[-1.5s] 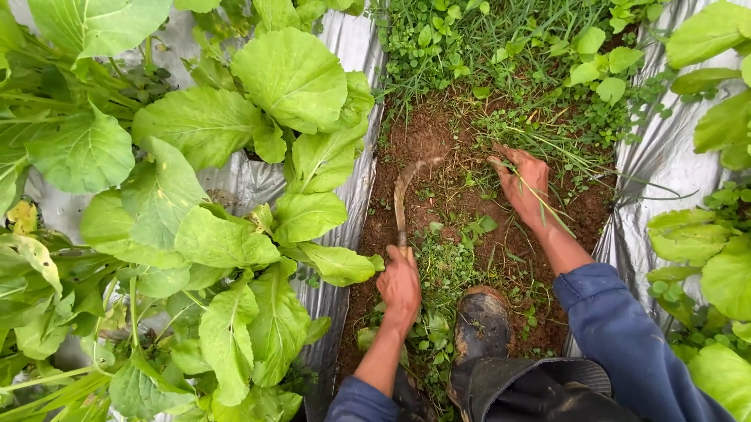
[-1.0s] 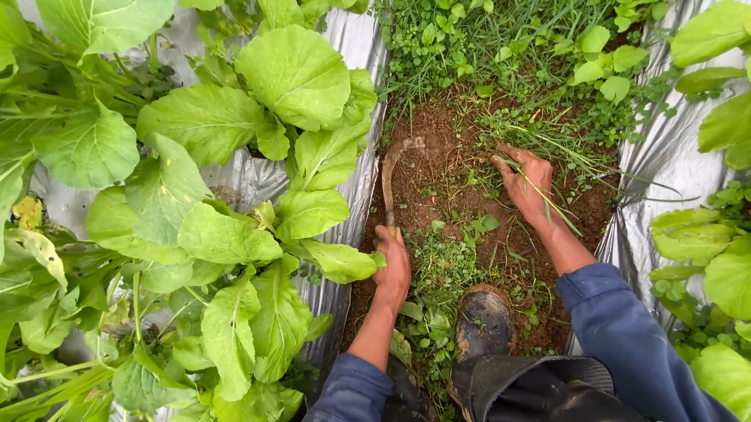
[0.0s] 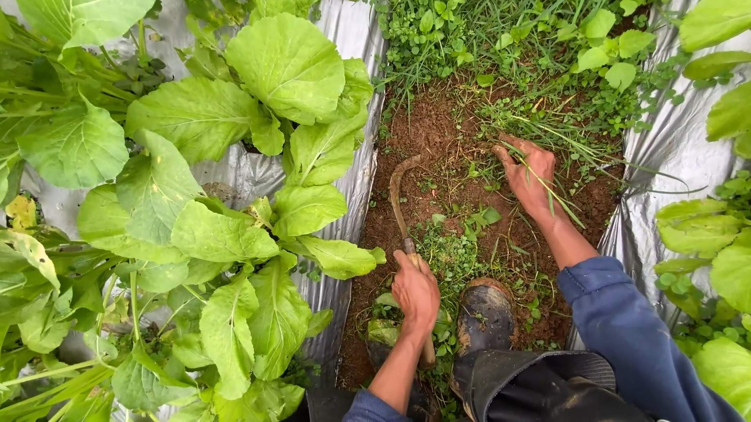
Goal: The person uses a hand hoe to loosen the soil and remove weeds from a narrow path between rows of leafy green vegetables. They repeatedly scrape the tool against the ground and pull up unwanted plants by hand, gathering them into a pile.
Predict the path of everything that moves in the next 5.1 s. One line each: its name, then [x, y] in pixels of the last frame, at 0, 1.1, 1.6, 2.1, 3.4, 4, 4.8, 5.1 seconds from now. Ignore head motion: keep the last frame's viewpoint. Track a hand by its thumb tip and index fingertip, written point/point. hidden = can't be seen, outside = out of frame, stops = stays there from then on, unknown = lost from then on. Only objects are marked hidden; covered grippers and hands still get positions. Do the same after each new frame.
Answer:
curved sickle with wooden handle: [406, 237] [403, 219] [391, 223] [397, 199] [397, 204] [418, 266] [382, 213] [401, 216]
left hand: [424, 264]/[425, 266] [421, 244]/[416, 245] [411, 244]/[404, 243] [417, 219]/[408, 220] [414, 228]/[405, 225] [429, 290]/[417, 293] [380, 253]/[368, 244] [396, 260]/[400, 238]
right hand: [497, 151]/[502, 139] [488, 160]/[491, 147] [433, 154]/[443, 147] [447, 120]/[445, 124] [469, 175]/[464, 164] [503, 186]/[502, 175] [465, 184]/[481, 161] [479, 180]/[481, 177]

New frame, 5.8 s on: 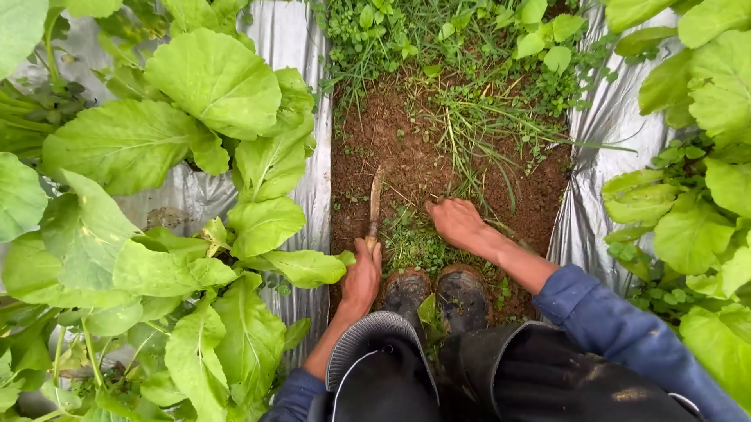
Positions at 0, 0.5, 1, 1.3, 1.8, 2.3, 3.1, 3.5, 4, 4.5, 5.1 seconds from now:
curved sickle with wooden handle: [373, 226] [352, 239] [358, 245] [363, 274] [373, 208] [407, 157] [426, 167] [439, 166] [444, 166] [464, 167] [406, 228]
left hand: [378, 259]/[361, 253] [361, 259]/[364, 275] [366, 267]/[364, 280] [368, 284]/[357, 285] [382, 237]/[366, 231] [420, 188]/[411, 193] [432, 192]/[421, 196] [440, 194]/[433, 197] [445, 194]/[437, 196] [466, 195]/[457, 197] [402, 251]/[391, 246]
right hand: [446, 220]/[443, 227] [449, 230]/[444, 220] [447, 218]/[433, 205] [458, 255]/[457, 253] [455, 184]/[464, 150] [484, 190]/[501, 159] [487, 213]/[503, 185] [478, 233]/[487, 206] [484, 234]/[487, 207] [487, 235]/[486, 206] [501, 219]/[496, 214]

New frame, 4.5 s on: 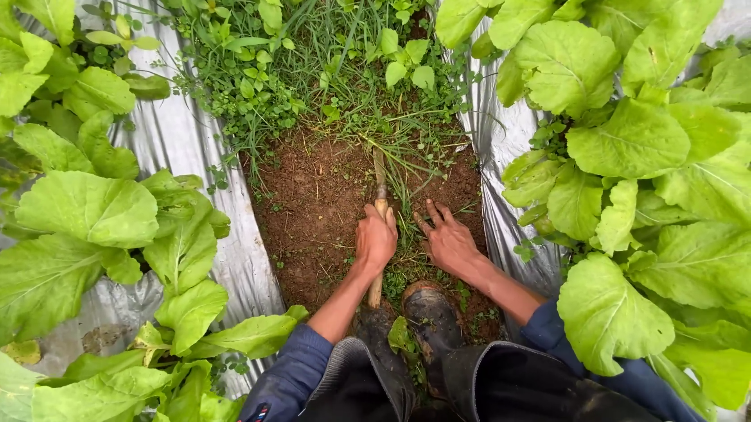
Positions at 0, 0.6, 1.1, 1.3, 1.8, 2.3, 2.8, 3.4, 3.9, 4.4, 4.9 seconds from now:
curved sickle with wooden handle: [381, 192] [349, 265] [311, 264] [306, 251] [305, 229] [353, 246] [325, 248] [332, 252] [339, 221] [353, 212] [297, 223]
bunch of long grass weeds: [397, 143] [397, 143] [389, 130] [392, 160] [426, 240] [424, 242] [425, 244] [425, 240] [428, 245] [432, 251] [433, 259]
left hand: [391, 217]/[386, 220] [353, 288]/[340, 287] [327, 284]/[318, 295] [318, 271]/[315, 277] [323, 249]/[318, 252] [359, 271]/[358, 279] [341, 271]/[332, 270] [339, 278]/[334, 280] [345, 247]/[340, 245] [364, 245]/[360, 242] [327, 244]/[323, 250]
right hand: [428, 245]/[419, 218] [431, 228]/[428, 224] [372, 158]/[381, 134] [373, 180]/[380, 191] [419, 261]/[425, 268] [426, 263]/[419, 251] [430, 264]/[419, 251] [425, 260]/[421, 251] [428, 265]/[425, 256] [430, 265]/[426, 256] [405, 198]/[413, 190]

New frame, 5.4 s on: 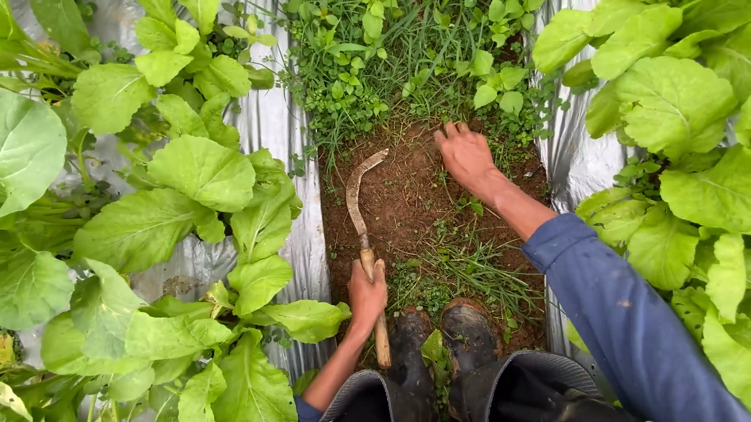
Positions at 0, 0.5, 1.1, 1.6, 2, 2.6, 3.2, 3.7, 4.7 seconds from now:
curved sickle with wooden handle: [364, 239] [381, 227] [435, 202] [438, 174] [424, 183] [429, 194] [414, 198] [444, 170] [414, 198]
small broad-leaved weed clump: [507, 150] [507, 150] [486, 148] [484, 188] stops
left hand: [383, 267]/[377, 272] [395, 259]/[388, 260] [437, 230]/[433, 234] [437, 203]/[432, 206] [430, 212]/[427, 213] [431, 230]/[426, 228] [421, 231]/[414, 232] [444, 204]/[438, 204] [415, 230]/[409, 230]
right hand: [443, 142]/[439, 139] [480, 224]/[478, 204] [449, 292]/[449, 269] [450, 292]/[448, 273] [450, 290]/[447, 272] [449, 288]/[448, 269] [510, 134]/[513, 98] [514, 169]/[511, 159] [453, 285]/[457, 277]

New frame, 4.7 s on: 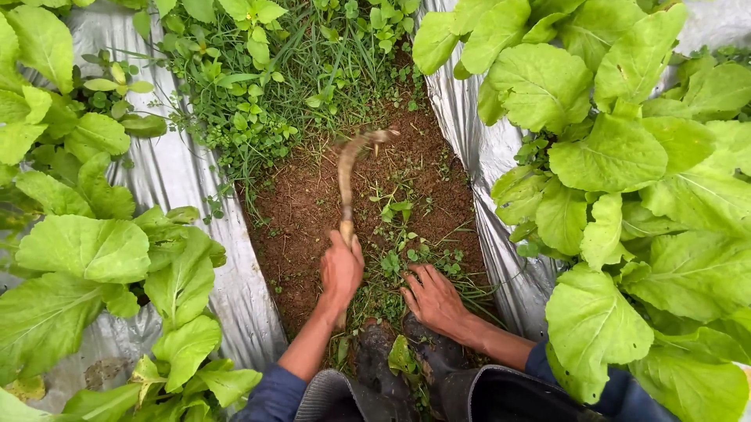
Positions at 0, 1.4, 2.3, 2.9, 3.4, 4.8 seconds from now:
curved sickle with wooden handle: [347, 212] [374, 237] [376, 280] [342, 250] [312, 260] [352, 276]
small broad-leaved weed clump: [411, 253] [405, 252] [404, 262] [381, 263] stops
left hand: [355, 244]/[351, 244] [365, 262]/[369, 266] [355, 302]/[355, 298] [342, 285]/[337, 283] [337, 290]/[331, 293] [346, 308]/[342, 302]
right hand: [404, 289]/[407, 280] [412, 289]/[409, 288] [412, 292]/[404, 280] [411, 288]/[409, 288] [411, 289]/[409, 289] [428, 233]/[436, 214]

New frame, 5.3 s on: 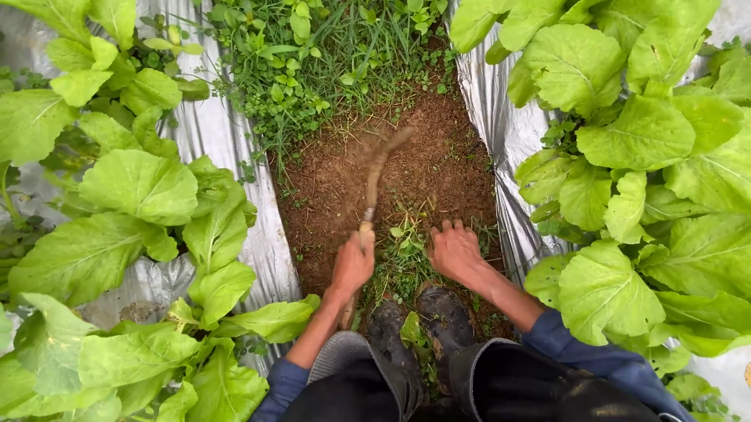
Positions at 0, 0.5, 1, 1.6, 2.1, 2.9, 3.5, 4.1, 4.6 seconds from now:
curved sickle with wooden handle: [368, 215] [348, 230] [335, 234] [337, 205] [335, 213] [329, 225] [325, 226] [329, 247] [333, 247]
left hand: [368, 246]/[369, 251] [357, 254]/[355, 264] [349, 257]/[347, 267] [349, 232]/[346, 241] [348, 237]/[345, 248] [340, 247]/[332, 259] [335, 254]/[329, 260] [338, 272]/[324, 278] [343, 273]/[326, 276]
right hand: [434, 257]/[437, 237] [411, 236]/[418, 232] [402, 293]/[402, 287] [417, 225]/[416, 212] [427, 132]/[438, 154] [407, 138]/[409, 151] [421, 100]/[435, 104] [425, 99]/[435, 104] [434, 195]/[446, 203]

